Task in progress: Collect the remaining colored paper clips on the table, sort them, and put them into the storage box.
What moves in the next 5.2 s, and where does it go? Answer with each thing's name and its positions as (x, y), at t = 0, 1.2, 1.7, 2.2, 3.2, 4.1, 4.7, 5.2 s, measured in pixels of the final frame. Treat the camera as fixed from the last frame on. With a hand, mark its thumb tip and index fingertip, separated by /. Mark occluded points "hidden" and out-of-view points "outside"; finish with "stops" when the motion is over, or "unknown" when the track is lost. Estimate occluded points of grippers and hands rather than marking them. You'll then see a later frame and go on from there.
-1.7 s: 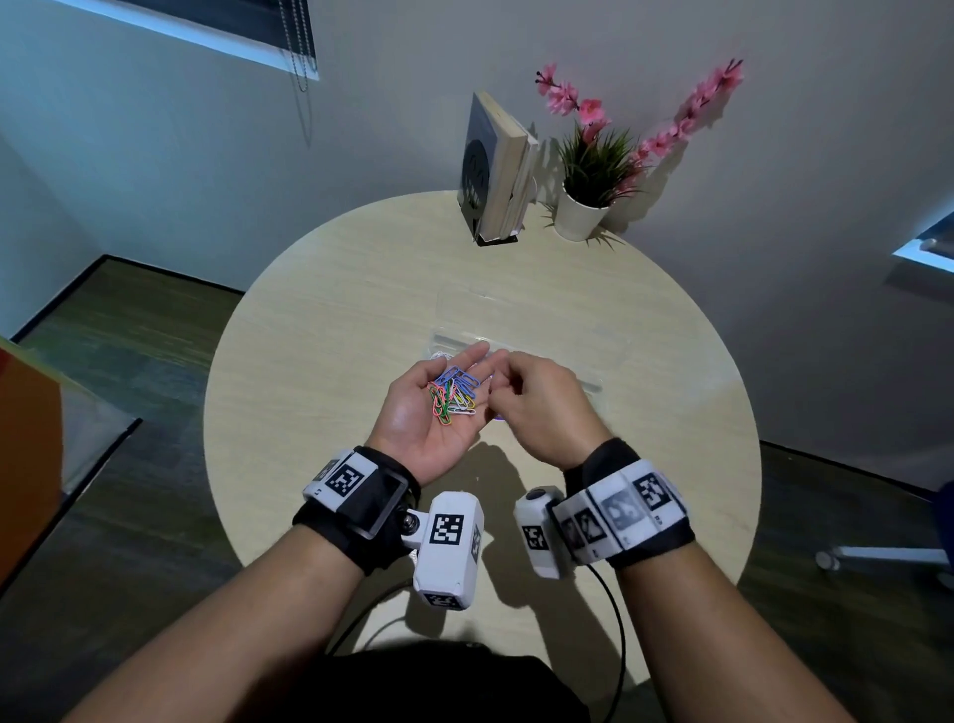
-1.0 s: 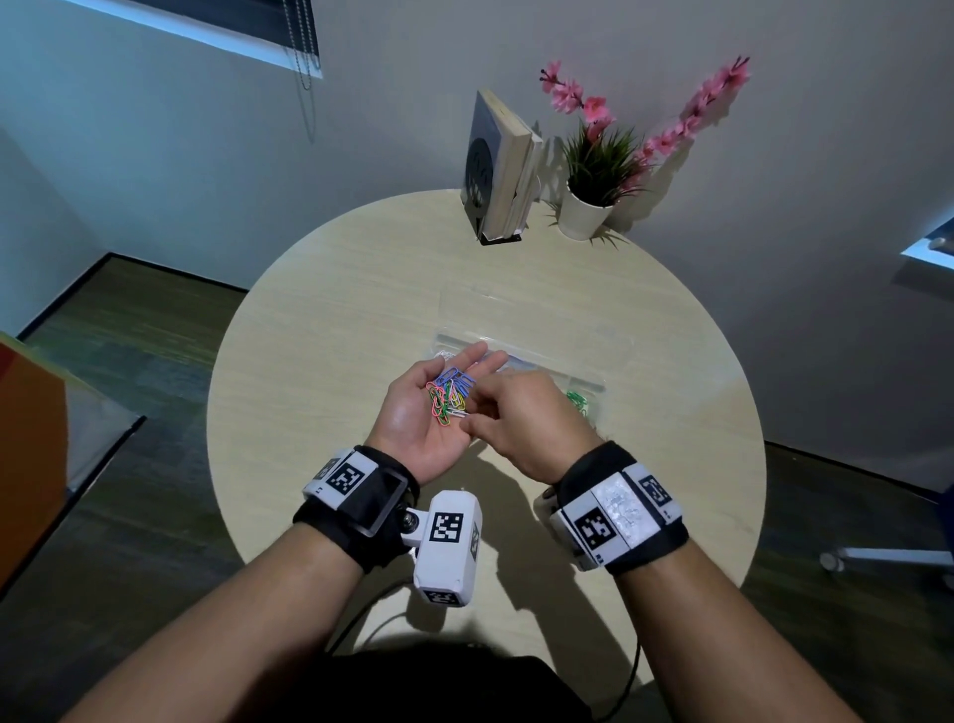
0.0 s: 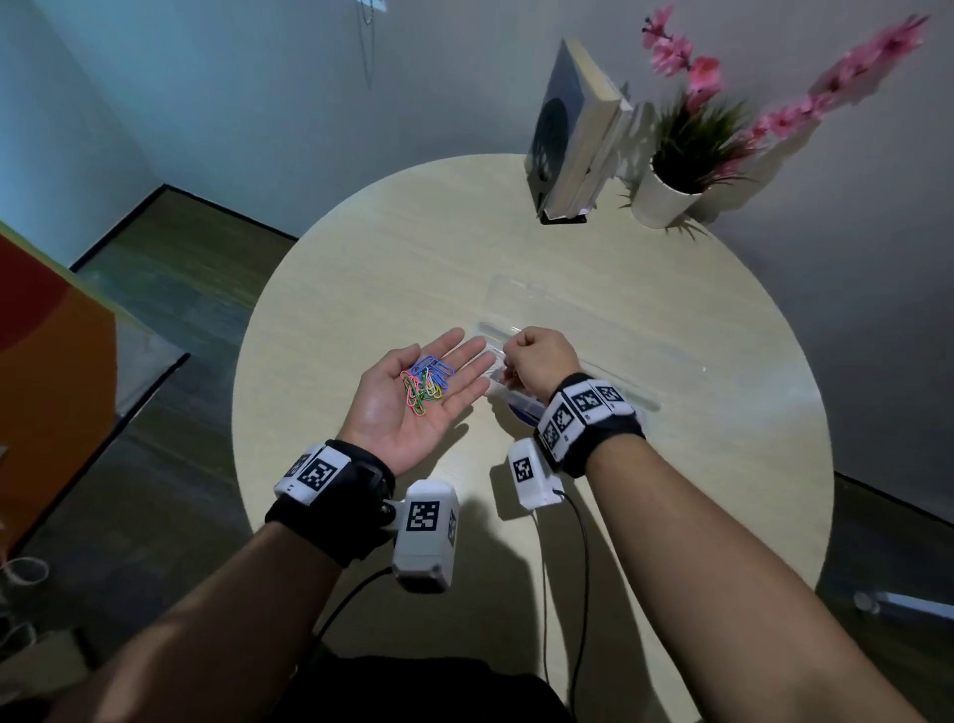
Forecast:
handful of colored paper clips: (425, 383) (468, 398) (477, 398) (485, 403) (480, 408) (488, 425) (464, 424) (446, 401)
left hand: (427, 350)/(466, 336) (470, 364)/(519, 353) (482, 364)/(530, 350) (485, 368)/(532, 354) (486, 371)/(533, 361) (483, 364)/(537, 388) (463, 372)/(521, 383) (446, 352)/(498, 359)
right hand: (513, 352)/(504, 357) (479, 414)/(484, 404) (507, 407)/(495, 404) (526, 408)/(530, 418) (545, 385)/(558, 386) (505, 401)/(494, 389) (581, 374)/(586, 381) (563, 363)/(554, 376)

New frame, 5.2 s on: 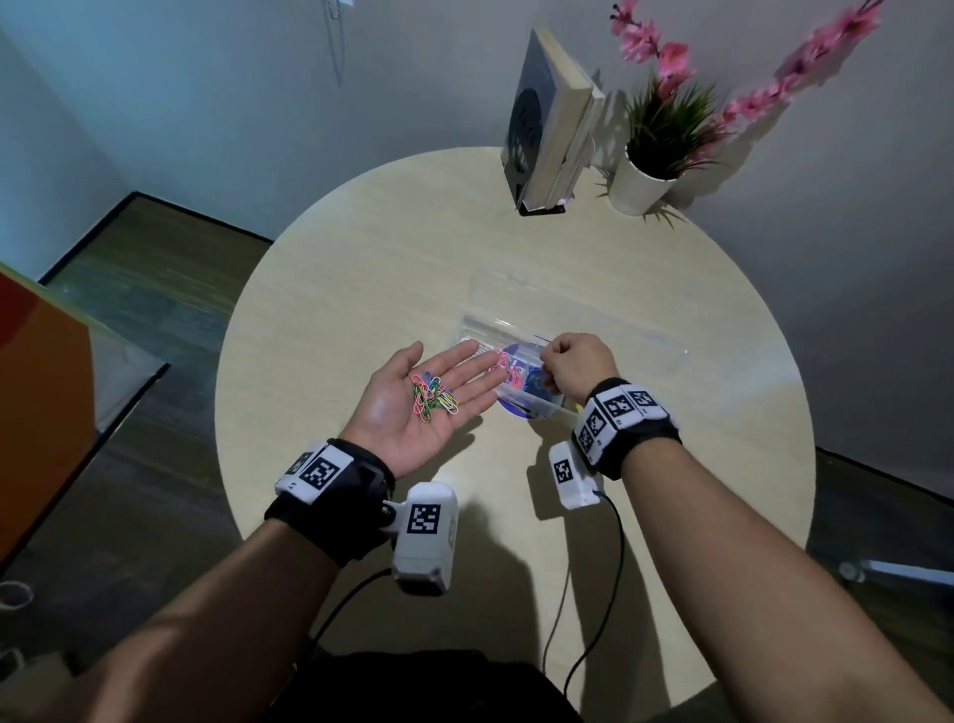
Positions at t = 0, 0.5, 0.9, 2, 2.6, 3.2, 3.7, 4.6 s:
handful of colored paper clips: (432, 395) (451, 402) (473, 438) (487, 443) (488, 435) (487, 427) (483, 421) (472, 424)
left hand: (430, 346)/(482, 350) (446, 348)/(501, 355) (473, 368)/(529, 390) (486, 377)/(554, 399) (487, 376)/(550, 388) (487, 369)/(549, 378) (482, 365)/(544, 369) (476, 371)/(529, 374)
right hand: (548, 352)/(540, 366) (528, 355)/(523, 356) (478, 413)/(460, 402) (551, 413)/(529, 411) (506, 451)/(512, 442) (570, 408)/(561, 404) (507, 419)/(511, 434) (545, 401)/(557, 405)

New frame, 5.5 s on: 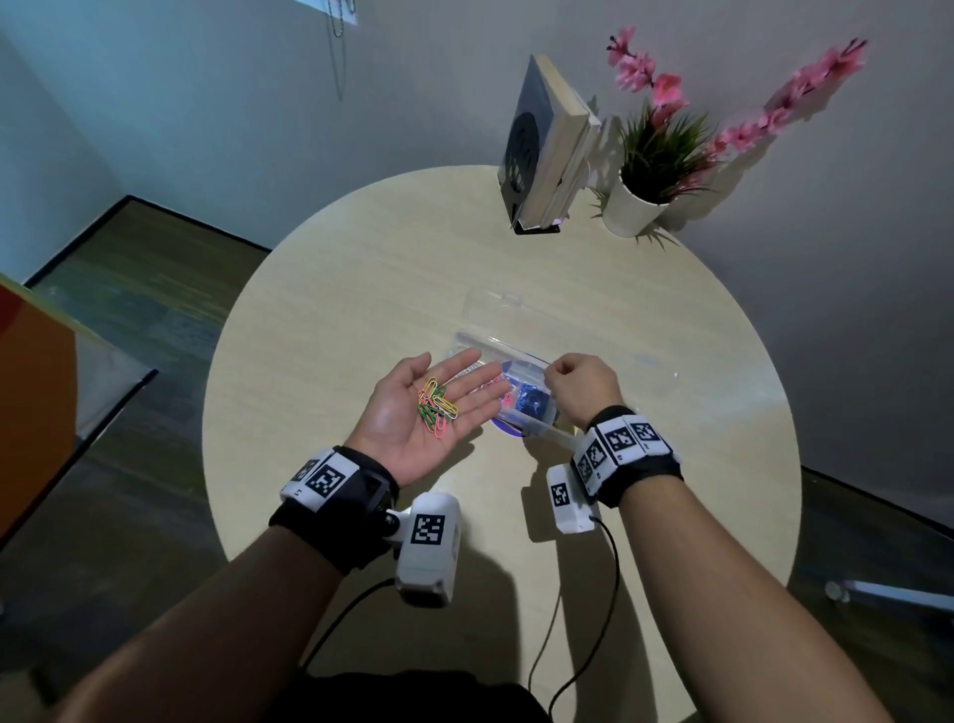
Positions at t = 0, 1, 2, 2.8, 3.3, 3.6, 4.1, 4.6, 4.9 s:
handful of colored paper clips: (435, 405) (474, 430) (469, 418) (443, 424) (404, 390) (404, 384) (423, 392) (445, 415) (456, 423)
left hand: (437, 359)/(484, 358) (466, 377)/(522, 381) (435, 364)/(516, 374) (414, 364)/(475, 370) (387, 341)/(438, 334) (390, 336)/(440, 330) (404, 346)/(453, 339) (431, 368)/(485, 366) (445, 371)/(502, 370)
right hand: (553, 372)/(543, 380) (481, 449)/(523, 471) (474, 440)/(485, 420) (534, 390)/(530, 400) (512, 373)/(514, 386) (521, 365)/(515, 373) (459, 372)/(460, 374) (459, 433)/(461, 421) (474, 442)/(476, 434)

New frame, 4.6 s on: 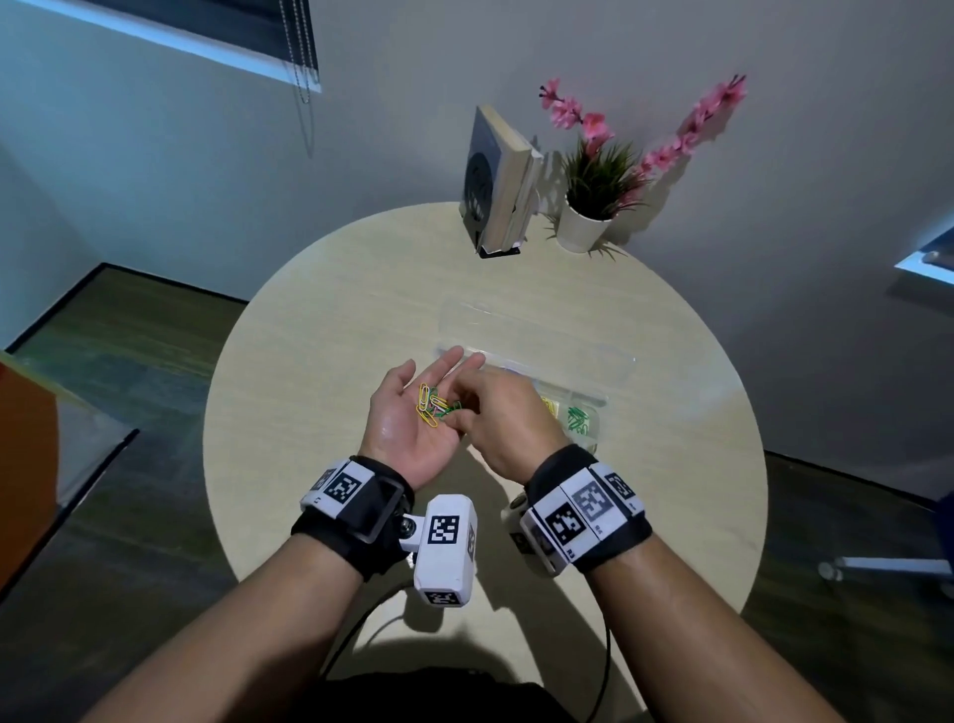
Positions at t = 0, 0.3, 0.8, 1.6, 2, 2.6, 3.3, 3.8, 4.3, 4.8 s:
handful of colored paper clips: (434, 405) (444, 410) (453, 412) (458, 417) (461, 416) (456, 407) (458, 412) (471, 413) (465, 405) (471, 405)
left hand: (417, 364)/(464, 359) (430, 364)/(479, 359) (442, 366)/(492, 360) (452, 372)/(497, 365) (464, 373)/(506, 367) (457, 367)/(503, 362) (452, 367)/(501, 366) (456, 367)/(514, 364) (440, 357)/(502, 361) (444, 355)/(506, 358)
right hand: (447, 416)/(448, 406) (462, 420)/(463, 413) (494, 378)/(484, 377) (463, 409)/(470, 409) (523, 381)/(530, 376) (601, 391)/(591, 397) (465, 426)/(465, 424) (503, 393)/(487, 395) (462, 418)/(472, 417) (501, 404)/(516, 398)

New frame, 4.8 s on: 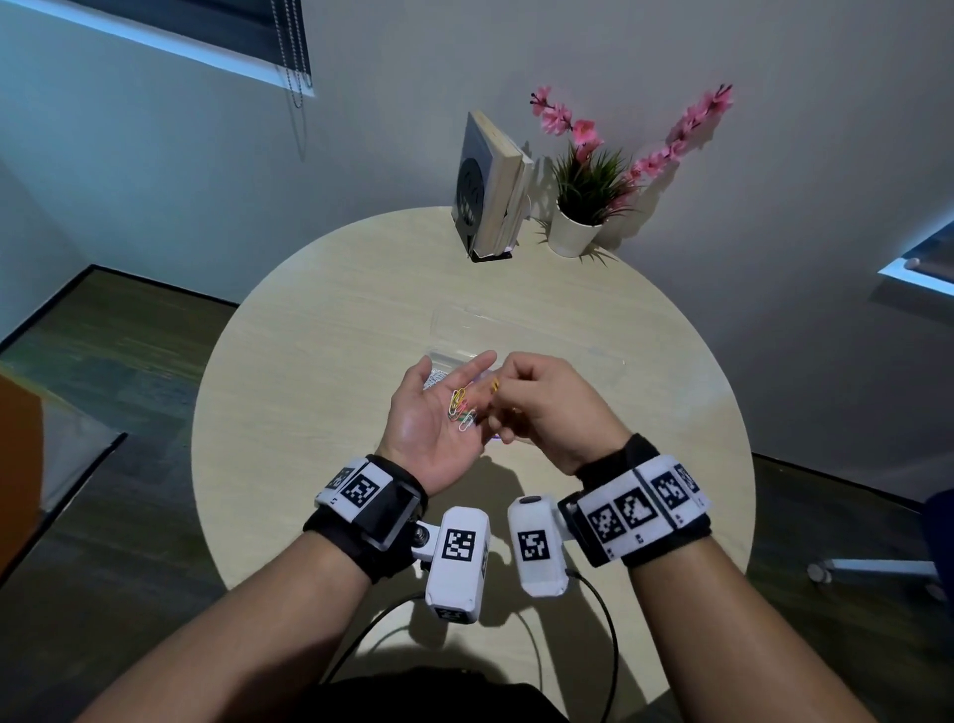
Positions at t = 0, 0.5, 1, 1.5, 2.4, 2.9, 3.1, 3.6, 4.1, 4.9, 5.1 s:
handful of colored paper clips: (461, 408) (469, 418) (471, 424) (466, 422) (436, 412) (444, 418) (439, 413) (414, 414) (391, 415) (418, 418) (413, 418)
left hand: (433, 358)/(496, 362) (440, 359)/(508, 372) (451, 358)/(518, 379) (450, 358)/(511, 385) (413, 357)/(464, 369) (418, 356)/(479, 368) (408, 352)/(471, 366) (399, 351)/(459, 364) (359, 363)/(415, 370) (388, 358)/(452, 370) (385, 360)/(442, 372)
right hand: (489, 407)/(505, 401) (472, 400)/(471, 389) (468, 411)/(474, 405) (474, 398)/(474, 401) (502, 365)/(493, 363) (450, 396)/(453, 397) (466, 397)/(451, 401) (432, 411)/(434, 411) (451, 354)/(447, 356) (436, 381)/(436, 382) (476, 358)/(480, 365)

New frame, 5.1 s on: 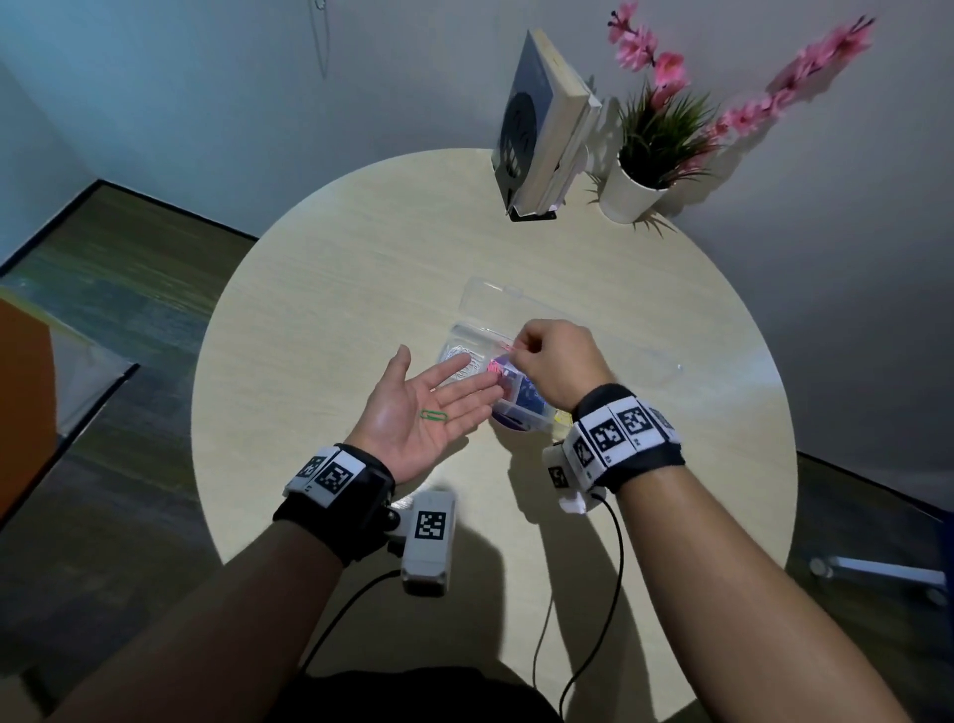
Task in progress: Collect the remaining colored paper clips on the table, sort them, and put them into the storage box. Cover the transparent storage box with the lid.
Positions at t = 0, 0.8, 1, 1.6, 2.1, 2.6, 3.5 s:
transparent storage box lid: (566, 328) (566, 328) (566, 328) (566, 328) (557, 353) (540, 384) (544, 376)
left hand: (407, 345)/(471, 362) (449, 339)/(508, 358) (509, 342)/(553, 365) (449, 291)/(454, 293) (472, 303)/(465, 315) (467, 391)/(471, 362) (461, 408)/(478, 354)
right hand: (512, 351)/(515, 360) (477, 412)/(474, 414) (539, 392)/(529, 390) (676, 367)/(682, 374) (665, 376)/(652, 375) (606, 450)/(611, 419) (605, 437)/(602, 409)

